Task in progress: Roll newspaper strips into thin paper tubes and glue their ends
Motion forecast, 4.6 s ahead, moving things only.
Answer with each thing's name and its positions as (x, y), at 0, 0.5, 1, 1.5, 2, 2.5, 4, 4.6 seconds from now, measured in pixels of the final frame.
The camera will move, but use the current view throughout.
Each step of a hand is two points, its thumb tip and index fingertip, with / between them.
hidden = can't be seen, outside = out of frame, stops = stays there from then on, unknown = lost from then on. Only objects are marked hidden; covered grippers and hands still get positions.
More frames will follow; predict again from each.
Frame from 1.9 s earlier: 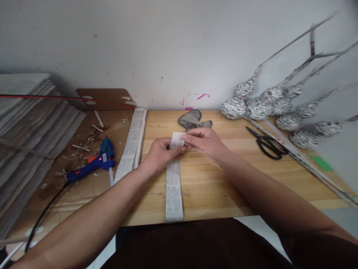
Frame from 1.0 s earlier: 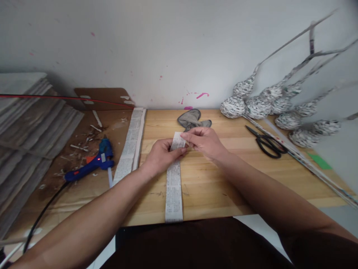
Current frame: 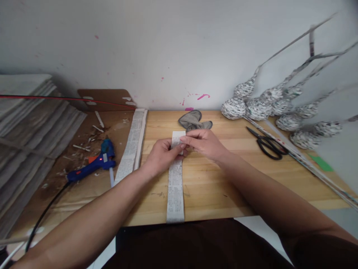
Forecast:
left hand: (189, 145)/(188, 148) (189, 147)/(188, 152) (189, 147)/(189, 150) (189, 145)/(190, 148) (189, 152)/(192, 146) (191, 146)/(189, 149) (186, 143)/(187, 145) (188, 144)/(188, 146)
right hand: (181, 139)/(183, 146) (179, 140)/(182, 142) (182, 135)/(180, 140) (182, 135)/(182, 141) (182, 135)/(187, 139) (179, 136)/(187, 141) (189, 132)/(184, 135) (183, 136)/(181, 144)

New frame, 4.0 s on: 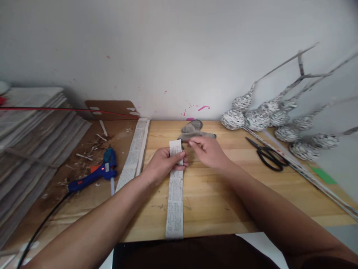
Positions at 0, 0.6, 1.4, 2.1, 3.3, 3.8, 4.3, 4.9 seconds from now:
right hand: (190, 143)/(185, 145) (184, 146)/(182, 155) (185, 144)/(184, 149) (185, 146)/(185, 153) (182, 148)/(182, 149) (183, 148)/(182, 151) (183, 147)/(183, 149) (182, 148)/(186, 151)

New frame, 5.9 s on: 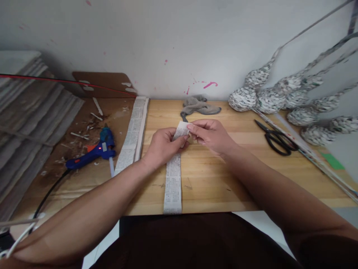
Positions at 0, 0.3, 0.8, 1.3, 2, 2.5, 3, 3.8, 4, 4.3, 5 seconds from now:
newspaper strip: (173, 167) (174, 166) (176, 167) (178, 170) (179, 172) (179, 172) (180, 173) (183, 173) stops
left hand: (191, 137)/(189, 140) (191, 138)/(190, 140) (192, 137)/(192, 136) (195, 138)/(194, 143) (196, 139)/(196, 144) (198, 141)/(197, 147) (200, 143)/(202, 147) (203, 148)/(207, 151) (204, 147)/(207, 153) (201, 144)/(205, 154) (201, 145)/(205, 153)
right hand: (187, 126)/(187, 134) (187, 125)/(188, 131) (187, 125)/(191, 130) (183, 128)/(194, 134) (185, 129)/(186, 133) (183, 132)/(187, 134) (183, 133)/(190, 137) (185, 131)/(196, 136) (186, 131)/(200, 134) (185, 134)/(193, 139) (186, 134)/(192, 138)

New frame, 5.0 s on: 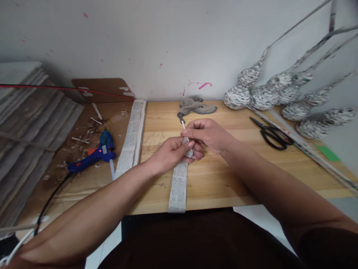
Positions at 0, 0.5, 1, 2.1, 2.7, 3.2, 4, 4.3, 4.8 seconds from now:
newspaper strip: (180, 168) (180, 168) (179, 169) (178, 168) (174, 169) (172, 168) (176, 170) (173, 163) (172, 160)
left hand: (197, 142)/(201, 150) (198, 143)/(201, 151) (198, 144)/(200, 152) (198, 145)/(199, 149) (198, 147)/(198, 150) (198, 148)/(198, 150) (198, 147)/(196, 149) (188, 132)/(187, 135) (181, 125)/(180, 128)

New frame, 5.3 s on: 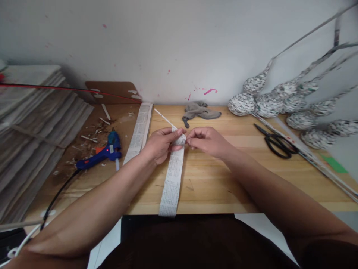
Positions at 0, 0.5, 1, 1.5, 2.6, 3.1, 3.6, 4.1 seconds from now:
newspaper strip: (176, 163) (175, 163) (179, 167) (181, 173) stops
left hand: (185, 130)/(185, 132) (184, 129)/(184, 132) (195, 142)/(194, 143) (203, 159)/(200, 155) (203, 158)/(201, 154) (202, 159)/(201, 155) stops
right hand: (186, 141)/(188, 143) (183, 144)/(185, 147) (190, 131)/(183, 134) (185, 138)/(190, 144) stops

